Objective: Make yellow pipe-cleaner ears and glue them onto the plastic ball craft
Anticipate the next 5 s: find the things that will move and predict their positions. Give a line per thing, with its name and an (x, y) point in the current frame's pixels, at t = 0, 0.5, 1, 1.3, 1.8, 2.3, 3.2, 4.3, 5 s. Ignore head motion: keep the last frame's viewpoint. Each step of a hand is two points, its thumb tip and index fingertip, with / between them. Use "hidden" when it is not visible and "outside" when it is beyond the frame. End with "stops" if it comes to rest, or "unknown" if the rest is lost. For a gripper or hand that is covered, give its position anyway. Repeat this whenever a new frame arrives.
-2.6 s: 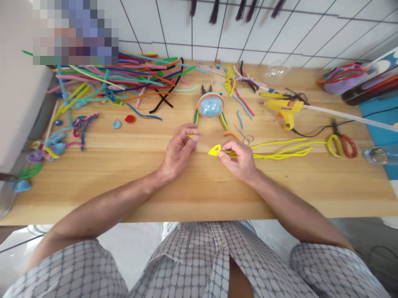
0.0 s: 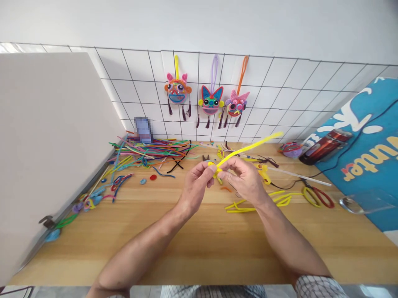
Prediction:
left hand: (218, 164)/(211, 176) (219, 166)/(213, 176) (222, 167)/(215, 177) (224, 170)/(218, 178) (225, 170)/(218, 175) (224, 168)/(218, 172) (220, 167)/(214, 170) (220, 168)/(213, 166) (225, 170)/(219, 171)
right hand: (214, 173)/(219, 171) (215, 173)/(220, 170) (223, 166)/(222, 164) (223, 164)/(224, 168) (223, 164)/(223, 168) (223, 164)/(223, 168) (220, 168)/(216, 164) (221, 169)/(216, 168) (224, 166)/(218, 164)

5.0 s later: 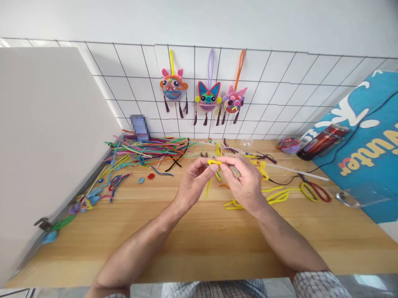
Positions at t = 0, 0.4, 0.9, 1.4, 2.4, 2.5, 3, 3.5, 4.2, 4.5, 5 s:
yellow pipe cleaner with a folded triangular end: (213, 163) (216, 163) (221, 156) (212, 158) (214, 160) (217, 163) (217, 162) (210, 158) (212, 163) (213, 164) (216, 162)
left hand: (223, 167)/(217, 168) (224, 169)/(217, 169) (223, 173)/(222, 172) (216, 164)/(213, 162) (218, 164)/(216, 168) (221, 167)/(217, 172) (218, 165)/(216, 170) (213, 158)/(213, 161) (212, 159)/(208, 167) (216, 159)/(213, 165) (215, 161)/(214, 166)
right hand: (222, 163)/(216, 162) (221, 163)/(216, 159) (226, 155)/(224, 156) (215, 162)/(216, 164) (218, 160)/(217, 160) (218, 160)/(216, 158) (217, 163)/(214, 165) (215, 165)/(209, 163) (214, 164)/(216, 160) (213, 167)/(217, 160) (213, 165)/(220, 166)

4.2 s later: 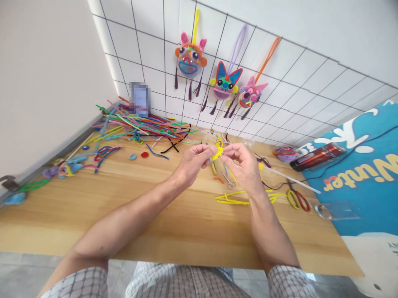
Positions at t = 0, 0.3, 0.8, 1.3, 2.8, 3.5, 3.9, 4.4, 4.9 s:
left hand: (221, 149)/(213, 157) (226, 151)/(218, 157) (224, 152)/(219, 157) (223, 154)/(218, 157) (226, 157)/(219, 158) (222, 159)/(216, 162) (219, 150)/(213, 154) stops
right hand: (220, 156)/(223, 151) (219, 158)/(223, 152) (219, 156)/(225, 159) (217, 157)/(223, 160) (220, 155)/(225, 155) (223, 152)/(225, 157) (222, 158)/(217, 154) (219, 157)/(217, 154) (220, 155)/(223, 150)

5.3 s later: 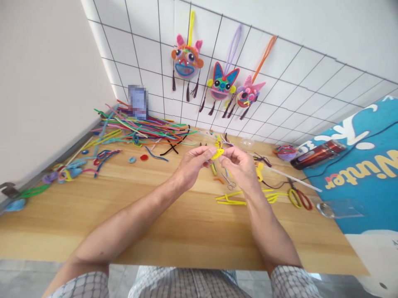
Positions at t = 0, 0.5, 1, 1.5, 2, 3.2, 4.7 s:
left hand: (220, 150)/(217, 155) (221, 152)/(215, 157) (222, 151)/(214, 161) (216, 159)/(222, 155) (223, 158)/(221, 159) (215, 153)/(217, 155) (222, 154)/(216, 157)

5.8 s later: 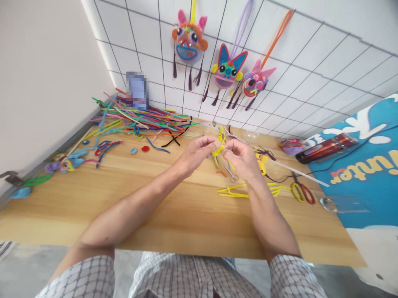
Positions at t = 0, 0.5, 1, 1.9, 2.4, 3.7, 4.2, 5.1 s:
right hand: (219, 151)/(226, 154) (220, 151)/(225, 154) (221, 151)/(225, 154) (219, 149)/(223, 150) (218, 150)/(219, 145) (221, 147)/(221, 140) (218, 148)/(221, 141) (221, 149)/(217, 146)

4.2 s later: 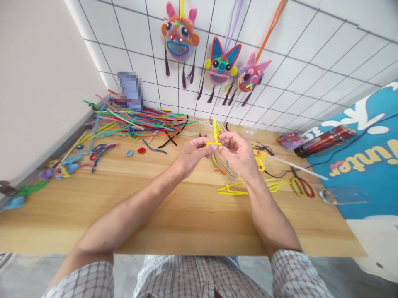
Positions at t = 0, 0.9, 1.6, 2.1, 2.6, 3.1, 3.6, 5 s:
left hand: (221, 147)/(217, 147) (217, 141)/(214, 143) (216, 137)/(214, 142) (219, 139)/(214, 145) (217, 139)/(214, 145) (219, 139)/(213, 146) (217, 139)/(212, 148) (220, 145)/(216, 148)
right hand: (214, 147)/(217, 139) (216, 147)/(213, 145) (221, 144)/(215, 143) (221, 144)/(215, 145) (217, 146)/(217, 142) (219, 147)/(215, 149) (217, 146)/(217, 149) (219, 146)/(221, 150)

